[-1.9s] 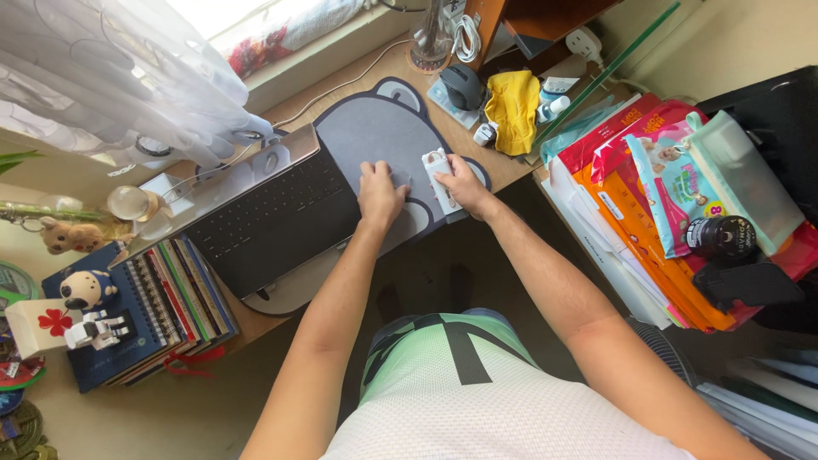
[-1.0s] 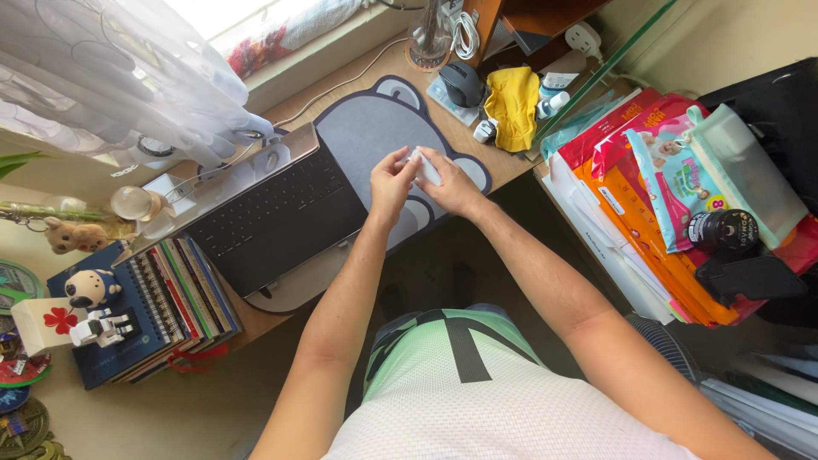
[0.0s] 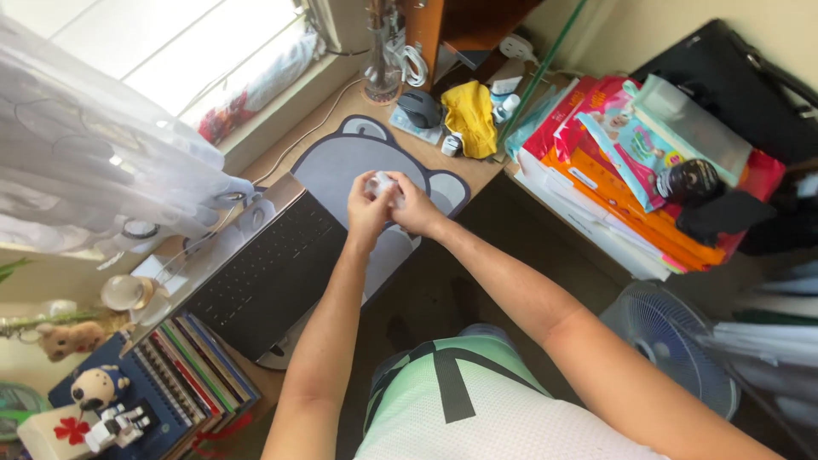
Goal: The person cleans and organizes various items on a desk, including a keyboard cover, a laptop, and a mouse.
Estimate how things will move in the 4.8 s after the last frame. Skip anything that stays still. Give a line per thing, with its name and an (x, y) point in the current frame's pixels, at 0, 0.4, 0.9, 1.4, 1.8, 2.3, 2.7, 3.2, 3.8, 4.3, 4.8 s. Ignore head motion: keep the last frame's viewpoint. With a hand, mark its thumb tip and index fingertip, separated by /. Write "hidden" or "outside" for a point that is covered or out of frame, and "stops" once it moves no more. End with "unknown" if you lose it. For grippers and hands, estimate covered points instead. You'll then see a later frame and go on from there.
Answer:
white rectangular cleaning kit case: (385, 188) (394, 201) (402, 201) (411, 199) (413, 193) (399, 177) (389, 179) (389, 179) (402, 148) (369, 114) (341, 91)
left hand: (395, 187)/(382, 171) (397, 197)/(362, 179) (415, 205)/(378, 184) (417, 204)/(387, 184) (424, 195)/(409, 192) (388, 205)/(377, 196) (345, 242)/(343, 234) (398, 211)/(386, 196) (419, 162)/(388, 154) (366, 136)/(355, 108) (339, 109)/(328, 81)
right hand: (383, 204)/(382, 175) (407, 203)/(405, 190) (422, 199)/(417, 191) (422, 199)/(421, 189) (417, 173)/(420, 153) (410, 179)/(406, 168) (363, 218)/(355, 201) (420, 221)/(419, 204) (494, 185)/(490, 180) (391, 140)/(390, 113) (384, 103)/(385, 74)

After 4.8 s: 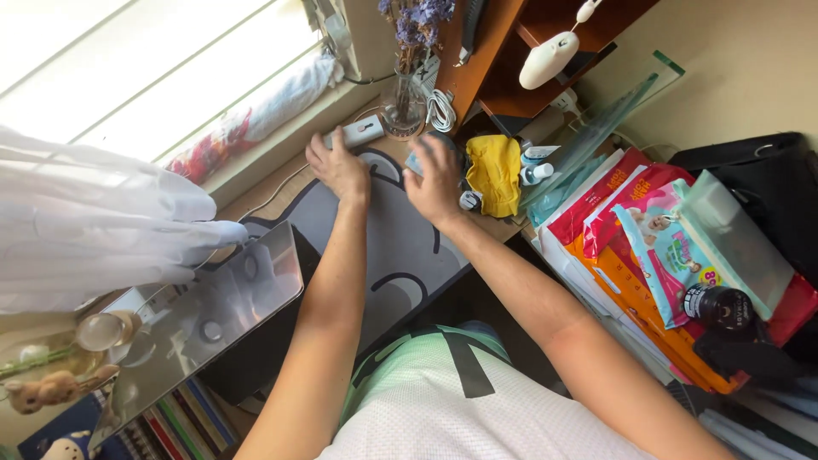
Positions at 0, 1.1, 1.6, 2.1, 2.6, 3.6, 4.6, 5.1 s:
dark grey computer mouse: (446, 148) (505, 228) (481, 239) (461, 219) (458, 230) (469, 227) (459, 251) (460, 263)
yellow and grey patterned cloth: (493, 174) (472, 172) (477, 222) (401, 257) (423, 252) (464, 283) (451, 229) (450, 230)
left hand: (353, 162)/(345, 130) (493, 177)/(497, 179) (492, 263)/(492, 238) (376, 265)/(405, 266) (399, 284)/(401, 267) (479, 313)/(476, 304) (477, 279)/(458, 256) (473, 261)/(466, 256)
right hand: (406, 171)/(412, 141) (524, 263)/(565, 234) (484, 281)/(500, 252) (494, 260)/(459, 258) (493, 271)/(455, 271) (509, 251)/(491, 257) (485, 270)/(461, 264) (508, 276)/(460, 278)

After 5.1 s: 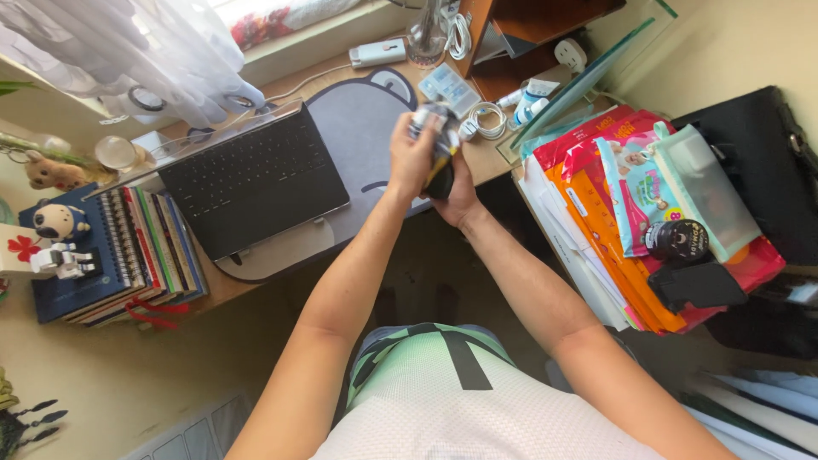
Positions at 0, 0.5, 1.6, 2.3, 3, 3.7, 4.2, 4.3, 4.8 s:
dark grey computer mouse: (441, 178) (448, 174) (442, 184) (465, 156) (458, 185) (461, 179) (468, 170) (474, 165) (460, 147)
yellow and grey patterned cloth: (436, 135) (434, 131) (434, 136) (446, 165) (449, 153) (437, 162) (450, 167) (455, 172) (403, 167)
left hand: (435, 119)/(432, 120) (433, 129)/(432, 120) (432, 124)/(440, 128) (440, 151)/(437, 148) (453, 143)/(441, 135) (439, 146)/(442, 137) (445, 163)/(446, 133) (461, 164)/(448, 131) (396, 153)/(400, 138)
right hand: (465, 144)/(424, 145) (469, 142)/(432, 140) (449, 143)/(426, 141) (476, 131)/(449, 134) (468, 141)/(435, 145) (469, 138)/(432, 157) (478, 133)/(435, 141) (480, 133)/(437, 140) (499, 118)/(444, 118)

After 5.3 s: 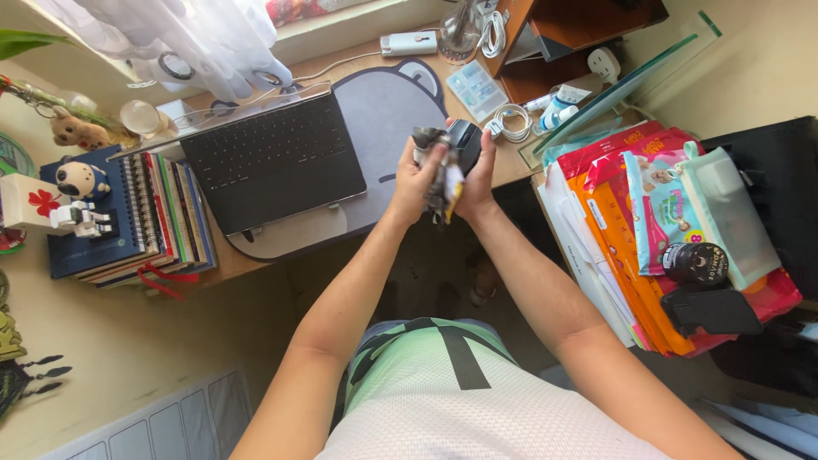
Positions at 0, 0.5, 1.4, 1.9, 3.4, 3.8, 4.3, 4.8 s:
dark grey computer mouse: (465, 146) (453, 147) (464, 137) (444, 183) (413, 178) (412, 176) (410, 179) (405, 167)
yellow and grey patterned cloth: (440, 172) (440, 187) (402, 189) (428, 165) (380, 171) (382, 174) (382, 168) (352, 165)
left hand: (441, 148)/(440, 139) (441, 149)/(440, 140) (385, 153)/(396, 158) (434, 136)/(429, 130) (389, 161)/(382, 149) (379, 163)/(380, 151) (385, 155)/(379, 148) (346, 141)/(341, 135)
right hand: (493, 130)/(449, 122) (476, 132)/(433, 130) (515, 107)/(455, 103) (457, 136)/(413, 160) (428, 133)/(386, 164) (422, 131)/(389, 166) (423, 133)/(378, 162) (440, 121)/(381, 144)

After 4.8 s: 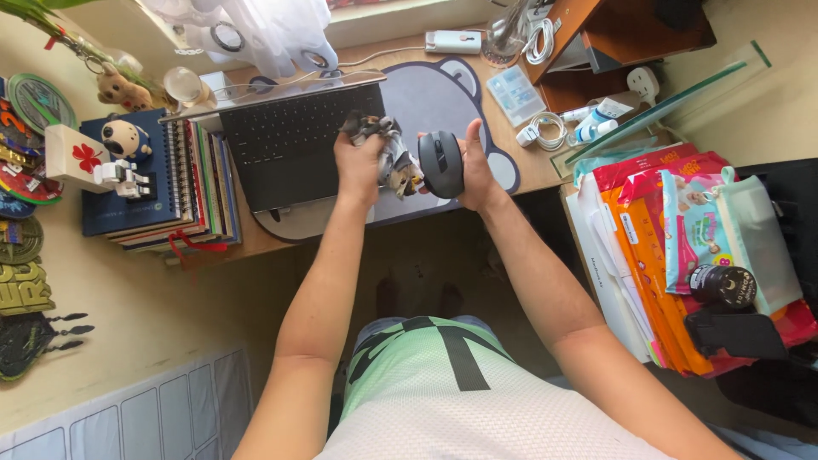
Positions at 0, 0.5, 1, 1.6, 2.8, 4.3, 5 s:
dark grey computer mouse: (441, 164) (442, 155) (436, 161) (441, 161) (481, 144) (462, 137) (386, 62)
yellow and grey patterned cloth: (387, 156) (388, 186) (410, 181) (383, 155) (444, 232) (419, 141) (399, 104)
left hand: (385, 131)/(380, 124) (385, 160)/(383, 154) (422, 151)/(417, 142) (373, 123)/(364, 125) (452, 215)/(457, 206) (406, 132)/(418, 125) (390, 92)/(387, 88)
right hand: (484, 121)/(419, 138) (465, 115)/(424, 126) (451, 125)/(422, 134) (461, 122)/(426, 134) (533, 106)/(471, 114) (441, 126)/(456, 115) (374, 56)/(397, 24)

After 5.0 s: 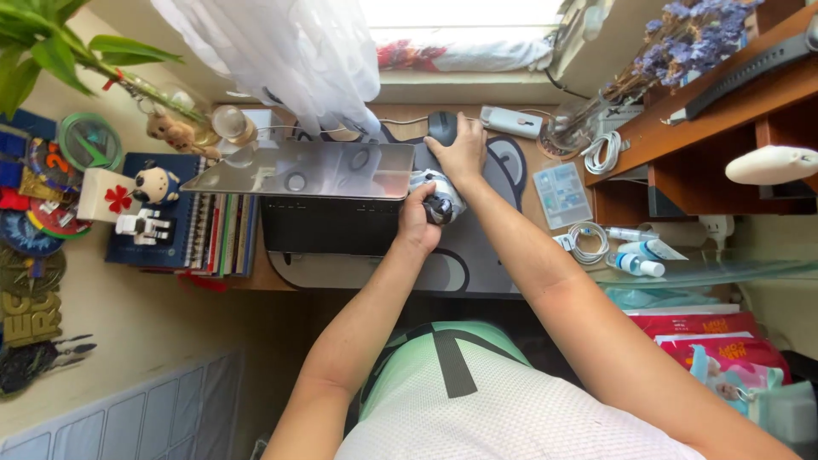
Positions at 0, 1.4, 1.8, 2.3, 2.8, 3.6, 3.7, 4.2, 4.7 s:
yellow and grey patterned cloth: (437, 197) (482, 247) (490, 266) (504, 287) (491, 261) (422, 230) (426, 227) (454, 245) (473, 268)
clear plastic compartment box: (562, 195) (496, 257) (519, 267) (522, 255) (504, 282) (481, 157) (481, 161) (477, 169) (477, 169)
left hand: (431, 184)/(430, 177) (487, 254)/(488, 251) (480, 288)/(489, 248) (506, 318)/(526, 281) (483, 275)/(501, 248) (422, 228)/(425, 226) (428, 223)/(430, 224) (450, 225)/(462, 228) (466, 248)/(479, 254)
right hand: (426, 140)/(460, 112) (523, 260)/(481, 234) (525, 266)/(515, 254) (566, 284)/(514, 248) (541, 272)/(498, 254) (486, 169)/(510, 163) (479, 176)/(506, 164) (557, 261)/(585, 238) (573, 257)/(598, 234)

